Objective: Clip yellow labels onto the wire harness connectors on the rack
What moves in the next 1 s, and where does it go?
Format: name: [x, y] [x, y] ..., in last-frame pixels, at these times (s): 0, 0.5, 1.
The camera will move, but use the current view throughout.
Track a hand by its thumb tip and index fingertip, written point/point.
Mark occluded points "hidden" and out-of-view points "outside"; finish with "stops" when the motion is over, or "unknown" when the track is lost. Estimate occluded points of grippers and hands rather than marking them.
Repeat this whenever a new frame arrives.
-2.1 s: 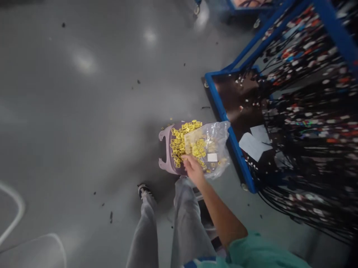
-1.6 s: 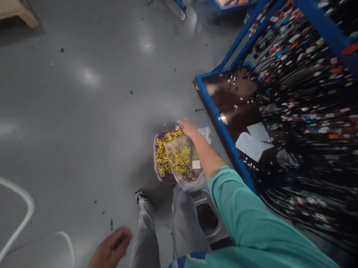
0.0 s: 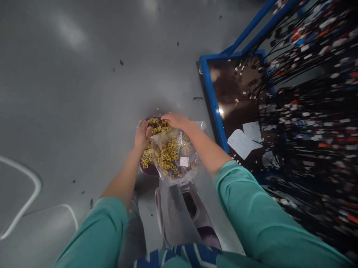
left hand: [150, 127]/[151, 122] [142, 143]/[142, 138] [169, 181]/[165, 181]
right hand: [166, 120]/[160, 120] [179, 117]/[174, 115] [187, 146]/[192, 135]

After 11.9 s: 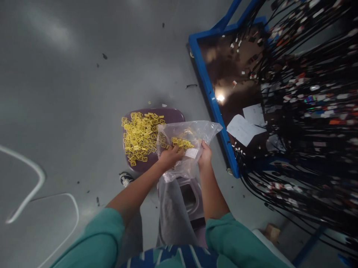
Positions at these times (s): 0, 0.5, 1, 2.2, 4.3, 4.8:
large clear plastic bag with white sticker: [186, 145] [187, 146] [171, 145] [173, 143] hidden hidden
left hand: [179, 156]/[182, 152] [161, 149]/[159, 141] [146, 125]/[145, 119] [138, 130]/[135, 121] unknown
right hand: [202, 141]/[199, 140] [203, 141]/[197, 142] [191, 137]/[186, 139] [193, 147]/[193, 143] unknown

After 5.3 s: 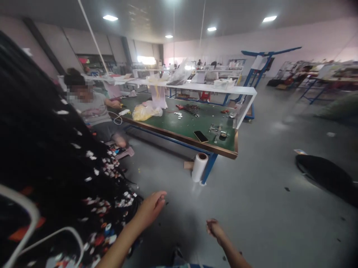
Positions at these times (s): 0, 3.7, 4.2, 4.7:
small clear bag of yellow labels: hidden [138, 98] [149, 113] [145, 124]
left hand: [163, 200]/[167, 195] [135, 92]/[135, 94] [145, 104]/[145, 106] [144, 118]/[141, 121]
right hand: [204, 221]/[207, 222] [166, 122]/[165, 124] [154, 112]/[151, 115] [142, 120]/[139, 125]

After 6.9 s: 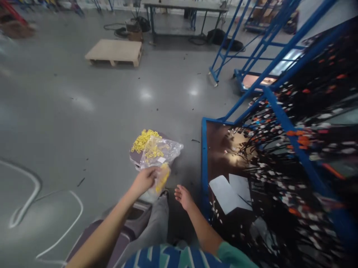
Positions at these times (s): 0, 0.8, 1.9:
small clear bag of yellow labels: [161, 179] [137, 147] [138, 146]
left hand: [153, 177]/[161, 172] [133, 146]/[134, 144] [141, 159]/[141, 162]
right hand: [178, 184]/[178, 186] [179, 156]/[178, 157] [177, 155]/[176, 155]

